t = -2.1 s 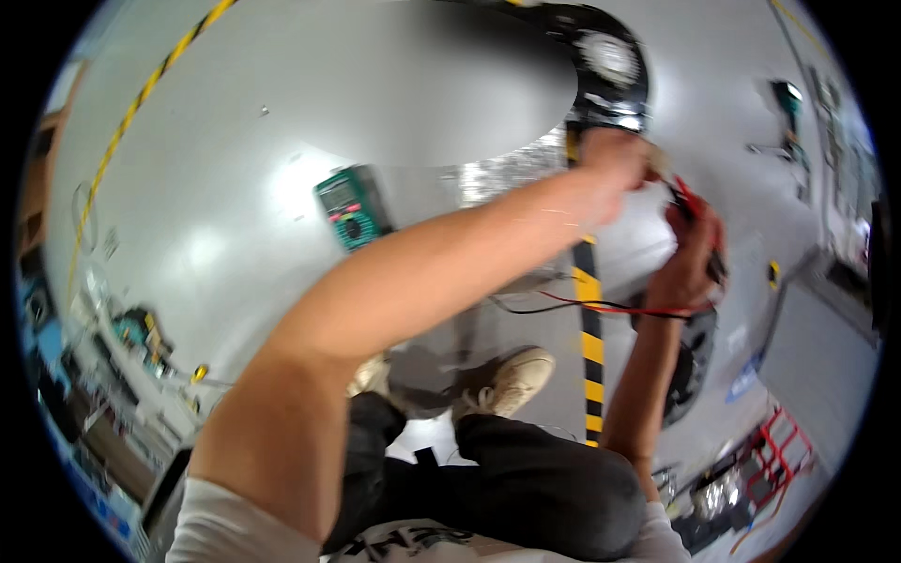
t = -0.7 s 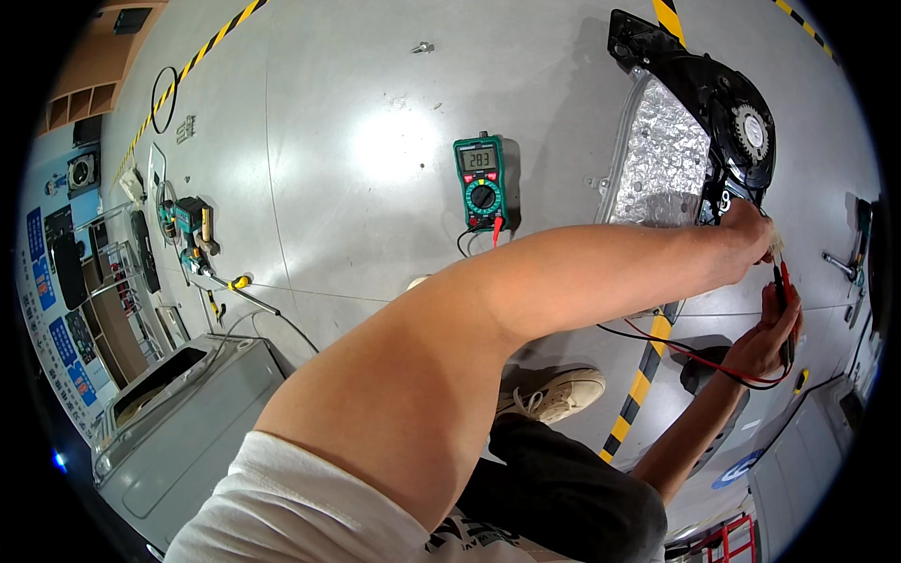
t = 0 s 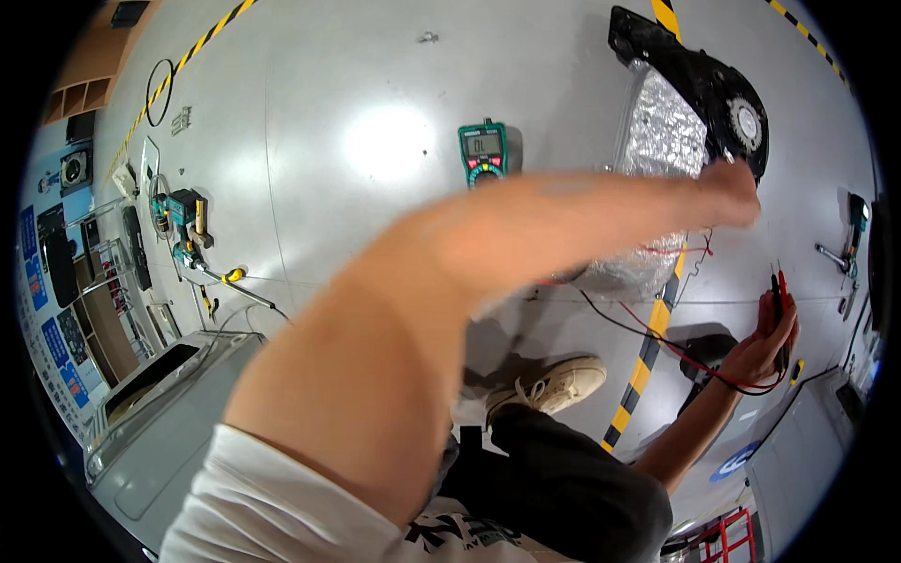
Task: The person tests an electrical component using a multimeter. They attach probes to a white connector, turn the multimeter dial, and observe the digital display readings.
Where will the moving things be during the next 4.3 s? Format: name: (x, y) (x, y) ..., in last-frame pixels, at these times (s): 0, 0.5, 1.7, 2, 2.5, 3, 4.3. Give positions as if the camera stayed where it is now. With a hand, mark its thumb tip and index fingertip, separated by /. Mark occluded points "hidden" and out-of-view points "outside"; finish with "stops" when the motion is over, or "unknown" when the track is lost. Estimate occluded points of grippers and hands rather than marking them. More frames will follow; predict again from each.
red and black multimeter probes: (780, 307) (773, 340) (757, 327) (758, 327) (759, 329) (747, 326) (769, 273)
white wire connector: (748, 225) (723, 220) (723, 220) (723, 220) (723, 220) (725, 222) (737, 190)
left hand: (747, 202)/(732, 197) (459, 204)/(452, 200) (480, 188)/(479, 179) (479, 185)/(481, 177) (479, 186)/(482, 173) (713, 219)/(700, 198) (742, 182)/(741, 200)
right hand: (794, 312)/(788, 295) (784, 345)/(780, 326) (770, 333)/(767, 316) (770, 334)/(767, 318) (771, 335)/(767, 317) (761, 317)/(751, 301) (783, 262)/(771, 245)

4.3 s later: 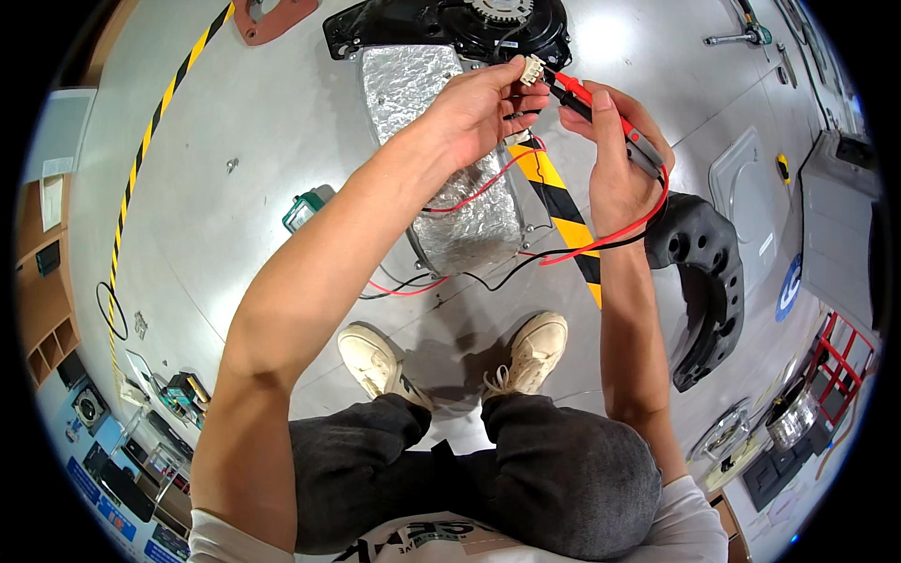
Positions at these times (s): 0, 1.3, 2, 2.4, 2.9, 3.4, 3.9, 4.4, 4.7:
red and black multimeter probes: (605, 120) (636, 119) (638, 114) (638, 115) (640, 117) (679, 163) (690, 162) (694, 166) (681, 187)
white wire connector: (532, 69) (588, 72) (602, 70) (603, 70) (600, 72) (548, 108) stops
left hand: (521, 60)/(539, 76) (580, 67)/(590, 84) (586, 61)/(599, 82) (588, 61)/(600, 82) (590, 66)/(602, 92) (327, 205)/(318, 209) (334, 250)/(329, 250) (340, 242)/(330, 249) (489, 148)/(466, 143)
right hand: (606, 95)/(588, 90) (637, 109)/(633, 95) (641, 105)/(637, 92) (641, 105)/(638, 92) (646, 110)/(641, 97) (691, 159)/(684, 142) (700, 155)/(692, 139) (701, 158)/(693, 143) (682, 171)/(671, 158)

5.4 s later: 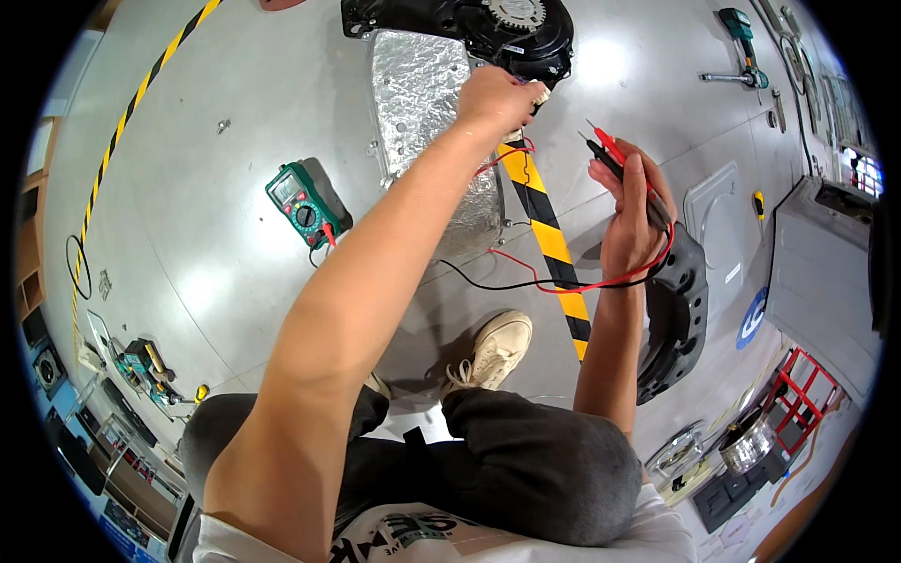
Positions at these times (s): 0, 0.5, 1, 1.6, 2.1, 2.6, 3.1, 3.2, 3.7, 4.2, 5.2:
red and black multimeter probes: (629, 172) (583, 119) (581, 125) (583, 125) (585, 120) stops
white wire connector: (542, 94) (518, 79) (524, 77) (527, 77) (535, 75) stops
left hand: (541, 90)/(526, 103) (507, 75)/(516, 86) (513, 73)/(523, 84) (517, 75)/(525, 84) (523, 73)/(536, 82) (529, 71)/(537, 81) stops
right hand: (635, 158)/(621, 146) (577, 105)/(568, 97) (572, 108)/(567, 101) (577, 105)/(569, 99) (572, 104)/(570, 93) (568, 100)/(571, 92) stops

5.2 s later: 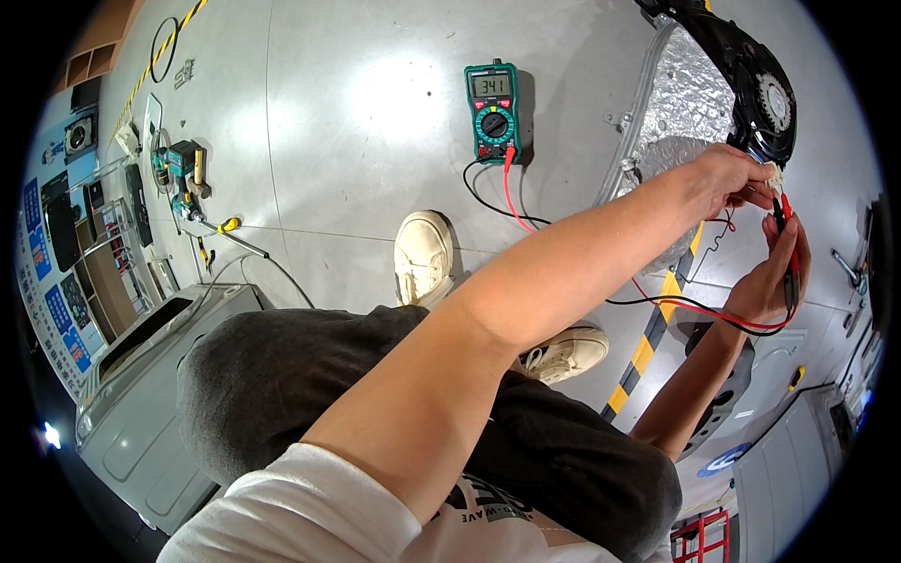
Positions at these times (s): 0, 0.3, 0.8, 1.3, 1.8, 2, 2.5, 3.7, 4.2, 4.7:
red and black multimeter probes: (787, 241) (785, 245) (783, 243) (787, 263) (790, 280) (789, 280) (786, 280) (764, 308) (775, 289) (786, 248)
white wire connector: (773, 176) (773, 180) (747, 199) (747, 199) (747, 199) (747, 199) (747, 199) hidden (763, 170) (756, 159)
green digital multimeter: (494, 113) (494, 113) (494, 113) (494, 113) (495, 112) (495, 112) (493, 112) (538, 118) stops
left hand: (768, 171)/(766, 178) (764, 167)/(762, 185) (584, 35)/(563, 43) (472, 141)/(469, 126) (481, 143)/(482, 120) (480, 145)/(481, 120) (490, 130)/(489, 117) (752, 210)/(736, 189) (772, 165)/(756, 177) (761, 146)/(754, 167)
right hand: (795, 224)/(790, 216) (795, 231)/(791, 220) (798, 242)/(795, 232) (796, 251)/(794, 241) (799, 267)/(798, 257) (798, 269)/(797, 259) (795, 270)/(793, 258) (772, 294)/(770, 284) (787, 282)/(781, 262) (794, 228)/(787, 216)

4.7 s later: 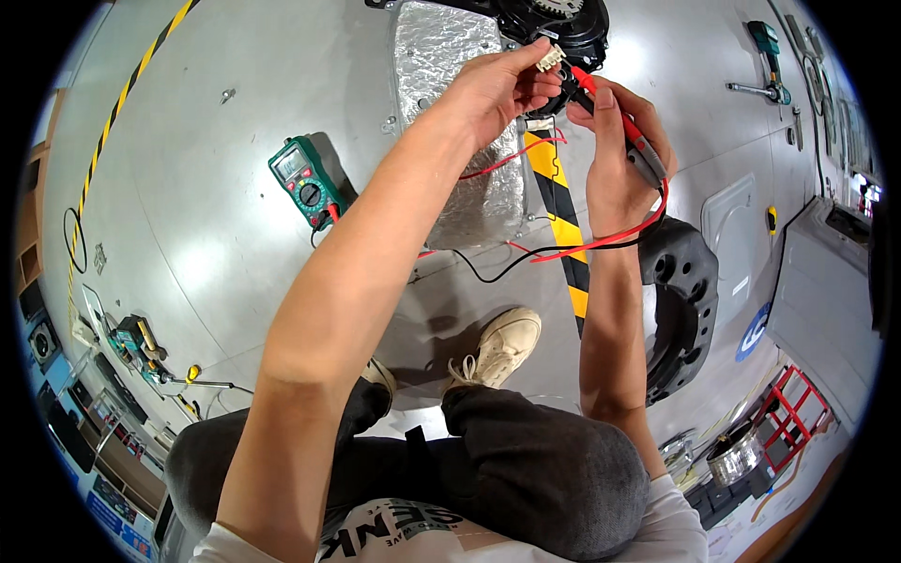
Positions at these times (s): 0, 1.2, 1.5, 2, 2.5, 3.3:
right hand: (607, 92)/(600, 86) (617, 80)/(601, 81) (630, 76)/(602, 77) (624, 74)/(610, 79) (633, 72)/(609, 78) (626, 77)/(602, 83)

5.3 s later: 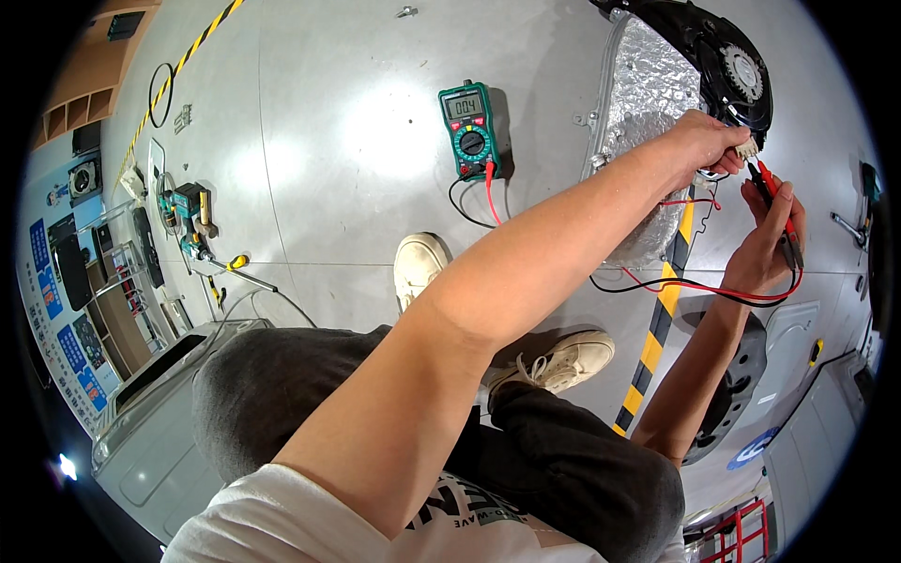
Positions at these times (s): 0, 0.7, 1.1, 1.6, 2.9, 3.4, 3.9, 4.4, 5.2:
red and black multimeter probes: hidden (777, 211) (772, 209) (767, 223) (746, 216) (746, 215) (747, 212) (752, 215) (758, 214)

